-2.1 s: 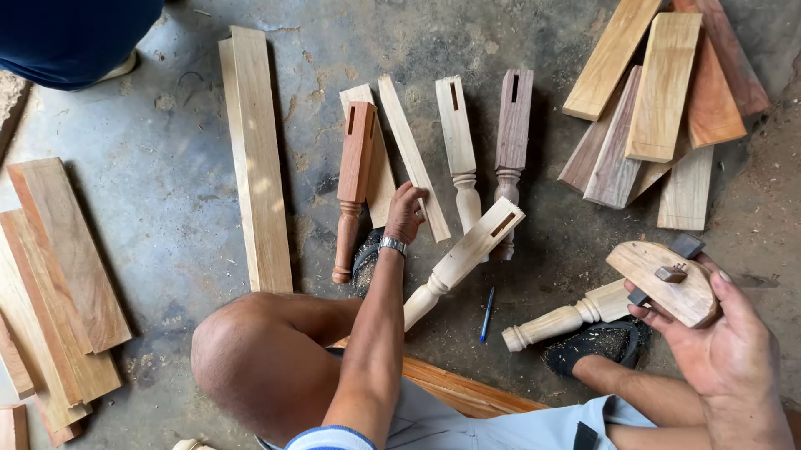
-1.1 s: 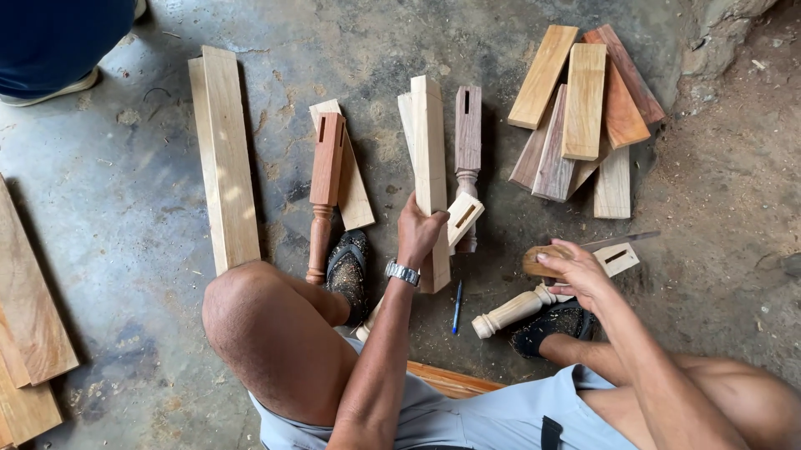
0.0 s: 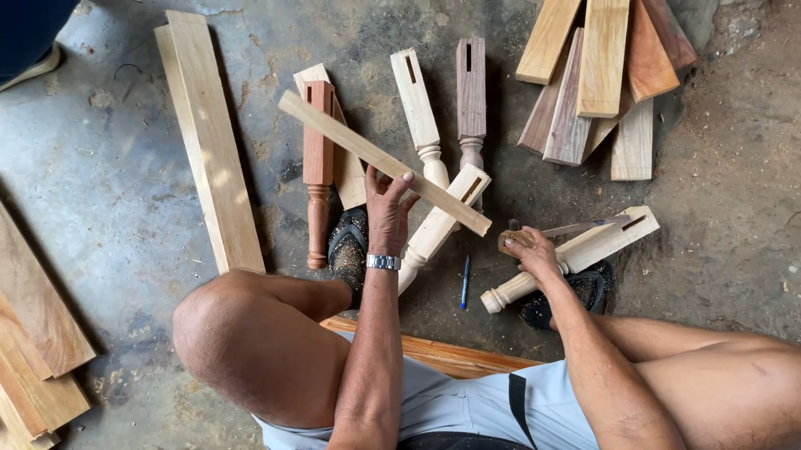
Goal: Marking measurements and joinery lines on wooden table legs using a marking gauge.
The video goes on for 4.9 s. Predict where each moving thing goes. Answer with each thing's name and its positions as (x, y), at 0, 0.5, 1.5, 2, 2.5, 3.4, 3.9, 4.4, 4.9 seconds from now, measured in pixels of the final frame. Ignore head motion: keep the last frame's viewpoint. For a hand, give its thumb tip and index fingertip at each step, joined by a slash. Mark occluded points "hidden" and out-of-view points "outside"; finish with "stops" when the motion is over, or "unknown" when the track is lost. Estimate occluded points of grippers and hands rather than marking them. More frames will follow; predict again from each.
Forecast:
short pale wooden board: (384, 162) (412, 202) (444, 246) (466, 270) (500, 321) (498, 317) (493, 316) stops
wooden marking gauge: (517, 241) (582, 174) (599, 187) (575, 197) (605, 222) (574, 218) (559, 216) (567, 217) (564, 210)
left hand: (406, 176)/(377, 159) (406, 166)/(433, 184) (444, 241)/(449, 213) (457, 249)/(492, 256) (516, 305)/(519, 269) (536, 268)/(525, 244) (526, 251)/(519, 228) (528, 258)/(521, 235) (525, 257)/(520, 234)
right hand: (507, 244)/(522, 227) (597, 171)/(608, 152) (658, 180)/(614, 151) (608, 186)/(587, 176) (626, 214)/(626, 202) (584, 219)/(594, 201) (567, 208)/(564, 196) (567, 213)/(586, 195) (563, 207)/(584, 188)

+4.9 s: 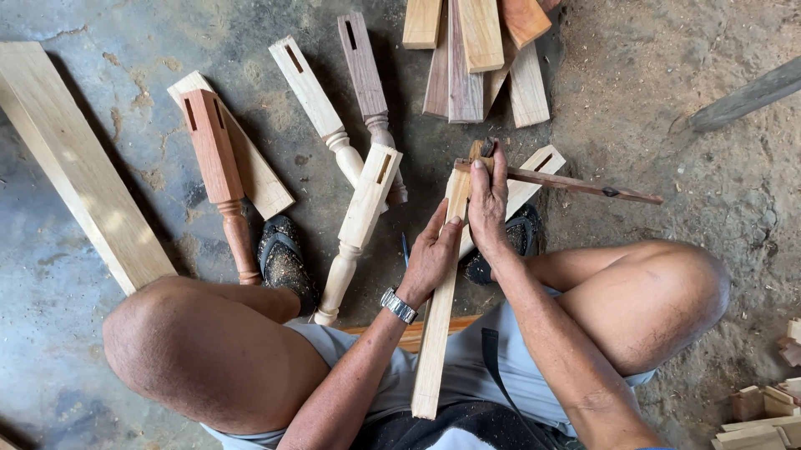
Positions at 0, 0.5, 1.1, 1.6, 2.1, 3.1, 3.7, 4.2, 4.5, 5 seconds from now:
short pale wooden board: (442, 292) (444, 294) (455, 286) (486, 187) (487, 177) (488, 163) (486, 165) (486, 165) (477, 164) (472, 198)
wooden marking gauge: (482, 167) (490, 161) (500, 153) (553, 158) (519, 180) (512, 176) (515, 180) (507, 177) (498, 183) (502, 169)
left hand: (457, 222)/(448, 201) (464, 222)/(453, 196) (472, 224)/(462, 197) (509, 192)/(482, 127) (488, 204)/(486, 140) (467, 114)/(497, 125) (455, 123)/(483, 132) (455, 131)/(482, 139) (440, 140)/(469, 144) (447, 163)/(472, 171)
right hand: (480, 164)/(495, 142) (496, 152)/(496, 134) (507, 145)/(518, 137) (589, 153)/(572, 136) (537, 175)/(542, 157) (518, 174)/(539, 151) (511, 179)/(531, 152) (506, 176)/(522, 152) (494, 184)/(516, 157) (518, 162)/(507, 155)

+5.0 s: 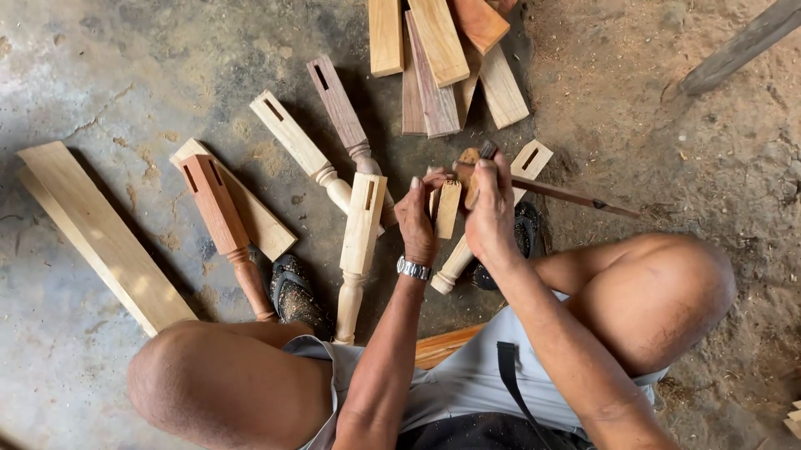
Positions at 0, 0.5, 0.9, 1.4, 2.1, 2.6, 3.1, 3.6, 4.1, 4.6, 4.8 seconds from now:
short pale wooden board: (447, 210) (434, 191) (436, 189) (435, 190) (434, 191) (432, 186) (431, 200) (451, 288) (428, 317) (418, 318) (420, 317)
wooden marking gauge: (473, 176) (461, 218) (463, 224) (461, 217) (460, 217) (460, 224) (483, 213) (526, 187) (497, 190) (465, 173) (455, 188)
left hand: (414, 182)/(443, 184) (433, 200)/(444, 201) (435, 201)/(442, 201) (435, 201)/(441, 200) (435, 204)/(443, 206) (432, 199)/(441, 202) (432, 215)/(443, 215) (474, 232)/(457, 169) (437, 221)/(446, 196) (431, 219)/(422, 186) (429, 215)/(415, 183)
right hand: (485, 167)/(477, 162) (457, 215)/(461, 194) (457, 225)/(464, 198) (454, 217)/(463, 194) (455, 215)/(462, 197) (454, 227)/(459, 201) (493, 213)/(495, 191) (552, 191)/(552, 167) (510, 199)/(529, 165) (464, 189)/(487, 151) (453, 207)/(476, 166)

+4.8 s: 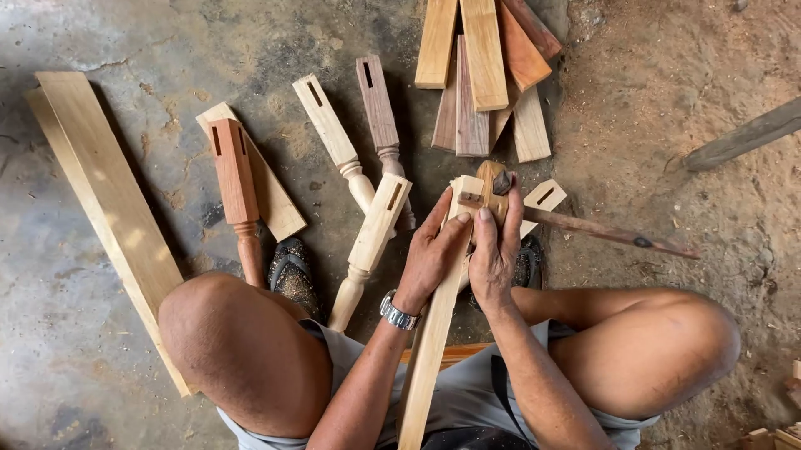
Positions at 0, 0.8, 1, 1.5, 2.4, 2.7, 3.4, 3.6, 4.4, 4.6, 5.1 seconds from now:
short pale wooden board: (436, 315) (436, 314) (445, 314) (441, 318) (477, 218) (460, 214) (476, 201) (479, 218) (463, 216) (452, 224) (369, 223)
wooden marking gauge: (492, 198) (492, 205) (507, 171) (507, 207) (533, 208) (496, 217) (499, 213) (501, 200) (503, 217) (506, 226) (556, 181)
left hand: (462, 219)/(448, 188) (463, 224)/(454, 194) (477, 227)/(468, 194) (469, 224)/(464, 196) (490, 247)/(470, 175) (471, 238)/(462, 176) (450, 171)/(473, 181) (450, 184)/(473, 192) (476, 244)/(449, 194) (474, 249)/(439, 196) (321, 171)/(330, 179)
right hand: (488, 214)/(513, 180) (484, 214)/(503, 182) (515, 174)/(528, 148) (499, 220)/(527, 188) (559, 207)/(548, 178) (507, 215)/(510, 199) (499, 213)/(508, 190) (505, 199)/(519, 186) (522, 210)/(513, 193) (523, 216)/(512, 202) (593, 172)/(560, 155)

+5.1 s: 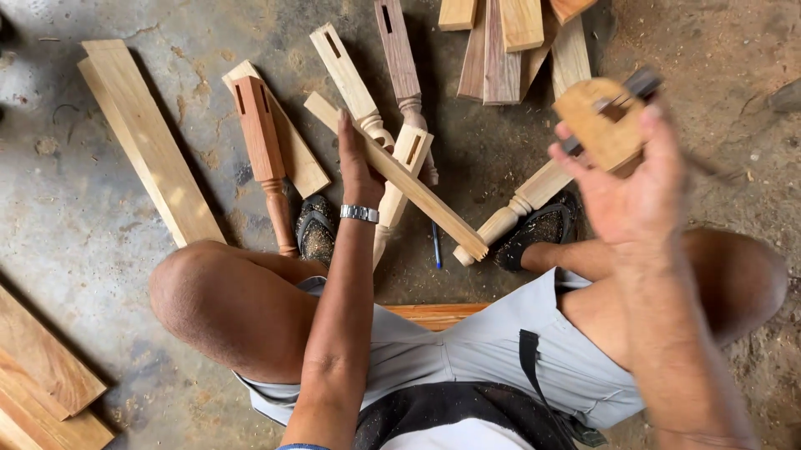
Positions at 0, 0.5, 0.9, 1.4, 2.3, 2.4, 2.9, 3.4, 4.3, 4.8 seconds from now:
short pale wooden board: (397, 175) (361, 173) (359, 174) (372, 185) (323, 162) (324, 154) (331, 144) (349, 143) (394, 193) (398, 162)
wooden marking gauge: (605, 121) (639, 77) (599, 64) (573, 58) (571, 62) (569, 65) (571, 69) (568, 72) (588, 76) (619, 158)
left hand: (346, 116)/(360, 127) (289, 135)/(312, 146) (290, 156)/(314, 167) (285, 165)/(322, 184) (253, 157)/(295, 128) (291, 149)/(312, 126) (315, 178)/(327, 142) (362, 161)/(363, 158) (405, 208)/(383, 169) (390, 195)/(382, 158)
right hand: (652, 107)/(614, 90) (708, 53)/(646, 30) (660, 42)/(602, 21) (625, 35)/(570, 21) (623, 33)/(569, 24) (625, 35)/(570, 26) (624, 38)/(568, 31) (623, 39)/(568, 37) (635, 41)/(587, 48) (662, 147)/(607, 142)

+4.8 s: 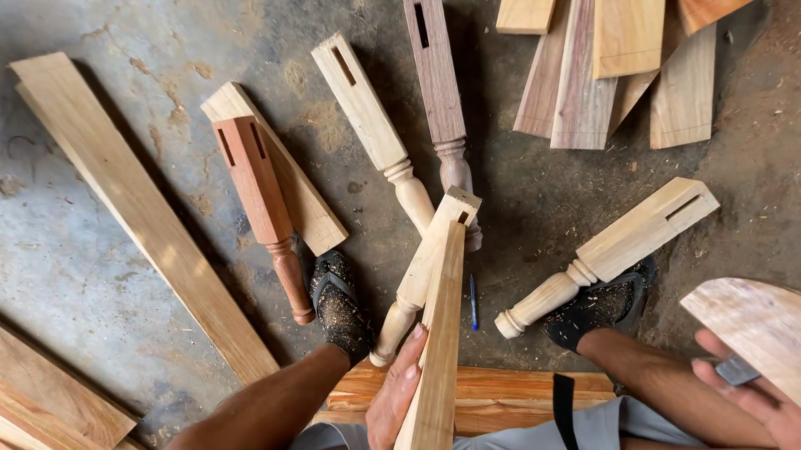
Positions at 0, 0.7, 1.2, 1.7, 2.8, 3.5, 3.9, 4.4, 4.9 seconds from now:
short pale wooden board: (434, 350) (434, 331) (421, 337) (432, 343) (434, 274) (463, 285) (461, 291) (448, 299) (433, 315)
wooden marking gauge: (753, 328) (744, 340) (740, 345) (753, 346) outside outside outside outside outside
left hand: (426, 399)/(413, 362) (416, 402)/(422, 344) (427, 371)/(399, 335) (421, 387)/(419, 333) (458, 340)/(435, 318) (458, 319)/(449, 300) (471, 325)/(446, 305) (480, 321)/(465, 301) (508, 352)/(502, 311)
right hand: outside/(738, 305) outside/(736, 316) outside/(728, 327) outside/(735, 326) outside/(750, 422) outside outside outside outside

